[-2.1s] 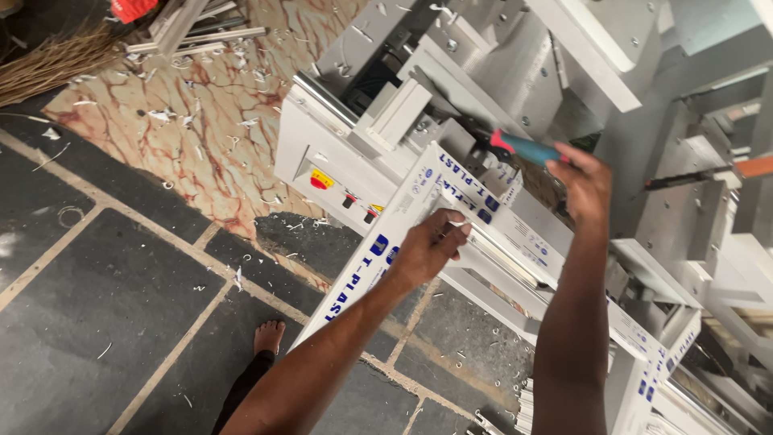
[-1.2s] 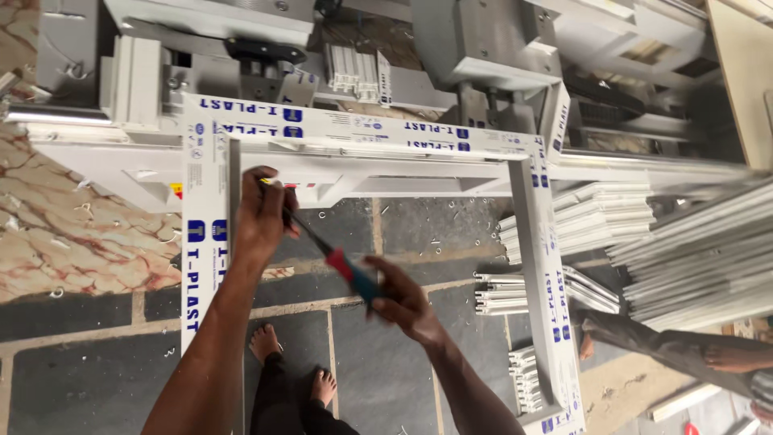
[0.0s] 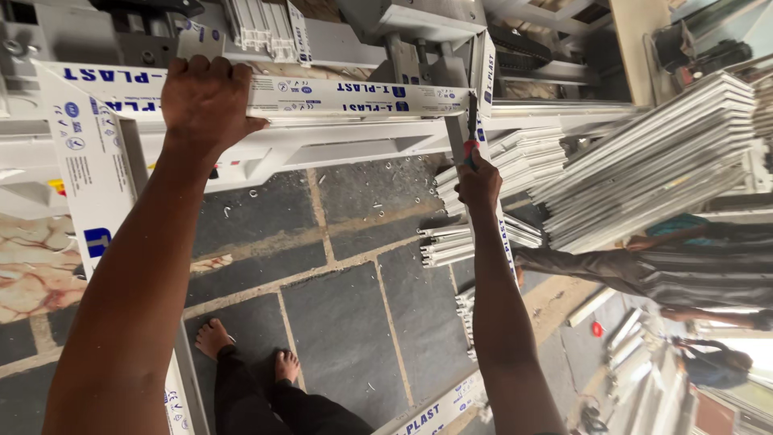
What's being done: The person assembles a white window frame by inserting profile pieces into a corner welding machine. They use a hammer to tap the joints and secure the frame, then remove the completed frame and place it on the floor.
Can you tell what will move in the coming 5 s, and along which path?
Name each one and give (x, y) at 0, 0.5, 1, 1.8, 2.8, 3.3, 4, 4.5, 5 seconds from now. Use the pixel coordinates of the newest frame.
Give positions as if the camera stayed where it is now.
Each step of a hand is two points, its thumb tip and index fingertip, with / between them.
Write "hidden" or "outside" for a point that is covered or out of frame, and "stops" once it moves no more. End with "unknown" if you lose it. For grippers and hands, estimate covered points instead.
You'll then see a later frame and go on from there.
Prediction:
white PVC window frame: (284, 94) (268, 93) (268, 95) (266, 86) (261, 76) (283, 85) (278, 84) (298, 76) (296, 80)
chisel with blue and red handle: (471, 145) (472, 136) (470, 137) (462, 112) (455, 94) (484, 130) (472, 119) (368, 52) outside
left hand: (270, 121)/(237, 69) (267, 121)/(236, 71) (265, 118)/(239, 73) (259, 106)/(234, 64) (243, 89)/(232, 61) (250, 99)/(239, 64) (256, 105)/(237, 66) (255, 69)/(249, 60) (268, 106)/(262, 58)
right hand: (461, 163)/(472, 145) (462, 156)/(472, 140) (460, 153)/(469, 139) (449, 118)/(455, 106) (446, 95)/(450, 90) (473, 140)/(488, 119) (462, 133)/(472, 116) (390, 96)/(399, 60) outside

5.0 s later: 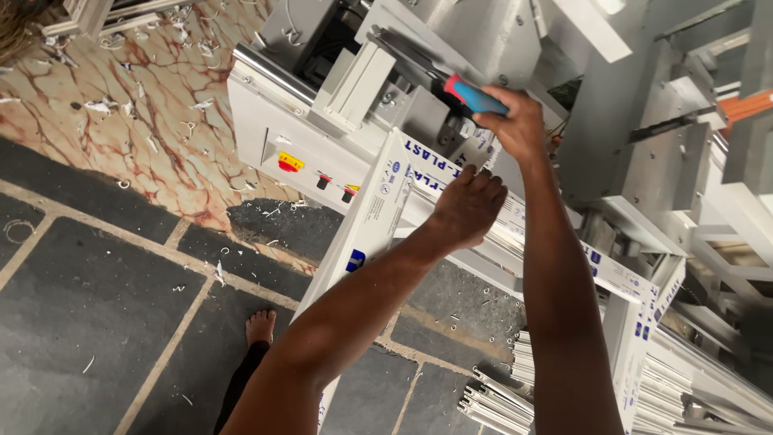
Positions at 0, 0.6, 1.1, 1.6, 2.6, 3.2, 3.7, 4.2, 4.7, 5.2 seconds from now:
white PVC window frame: (513, 220) (497, 223) (520, 224) (516, 209) outside outside outside outside outside outside
chisel with blue and red handle: (453, 85) (430, 86) (449, 117) (449, 117) hidden hidden hidden hidden hidden hidden
left hand: (477, 222)/(497, 189) (476, 229)/(494, 200) (481, 228)/(499, 189) (438, 308)/(439, 302) outside outside outside outside outside outside
right hand: (467, 112)/(478, 77) (448, 110)/(445, 82) (531, 182)/(536, 164) outside outside outside outside outside outside outside

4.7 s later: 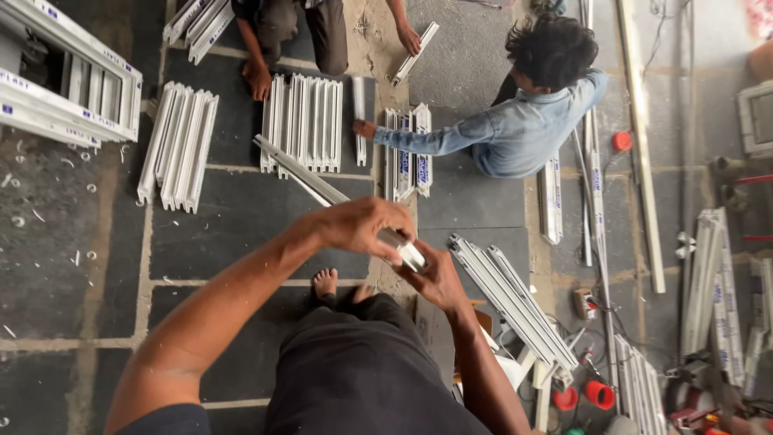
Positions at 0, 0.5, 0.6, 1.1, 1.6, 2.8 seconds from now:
white PVC window frame: (350, 211) (399, 169) (404, 168) (407, 148) (408, 116) (348, 175)
left hand: (396, 264)/(407, 243) (450, 223)/(461, 205) (457, 218)/(466, 201) (464, 186)/(470, 170) (445, 153)/(452, 131) (429, 199)/(395, 173)
right hand: (396, 267)/(399, 249) (441, 232)/(442, 218) (450, 227)/(448, 211) (457, 212)/(453, 192) (445, 199)/(447, 165) (422, 202)/(409, 172)

